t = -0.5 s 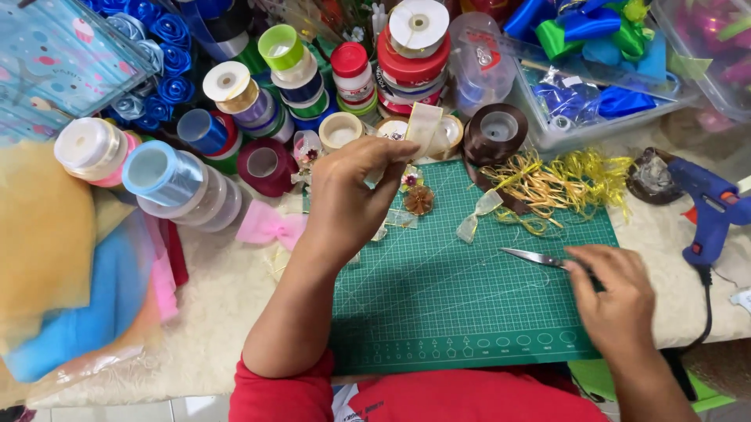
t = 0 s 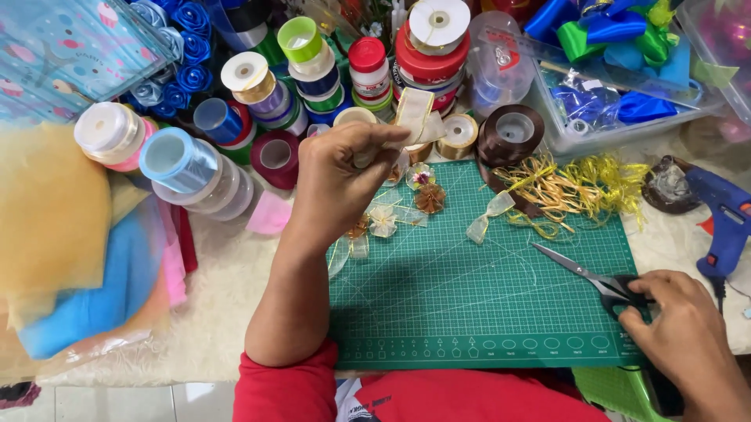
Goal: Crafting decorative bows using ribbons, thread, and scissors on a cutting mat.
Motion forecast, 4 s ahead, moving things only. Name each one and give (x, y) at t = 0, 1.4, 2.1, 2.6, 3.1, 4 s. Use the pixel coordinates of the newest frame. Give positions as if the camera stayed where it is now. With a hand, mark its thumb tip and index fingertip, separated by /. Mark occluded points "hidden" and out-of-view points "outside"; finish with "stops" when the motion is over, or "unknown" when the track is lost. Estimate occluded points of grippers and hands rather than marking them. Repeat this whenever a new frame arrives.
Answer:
sheer white ribbon bow with gold edges: (410, 125) (474, 197) (475, 199) (477, 201) (478, 202) (472, 187)
black-handled scissors: (601, 282) (522, 283) (525, 281) (522, 281) (521, 282) (642, 277)
left hand: (397, 151)/(407, 135) (447, 215)/(469, 203) (446, 216)/(470, 205) (450, 218)/(474, 208) (450, 220)/(476, 209) (463, 205)/(471, 138)
right hand: (632, 312)/(634, 286) (532, 316)/(537, 306) (534, 315)/(538, 309) (528, 310)/(543, 307) (530, 304)/(543, 308) (505, 230)/(485, 193)

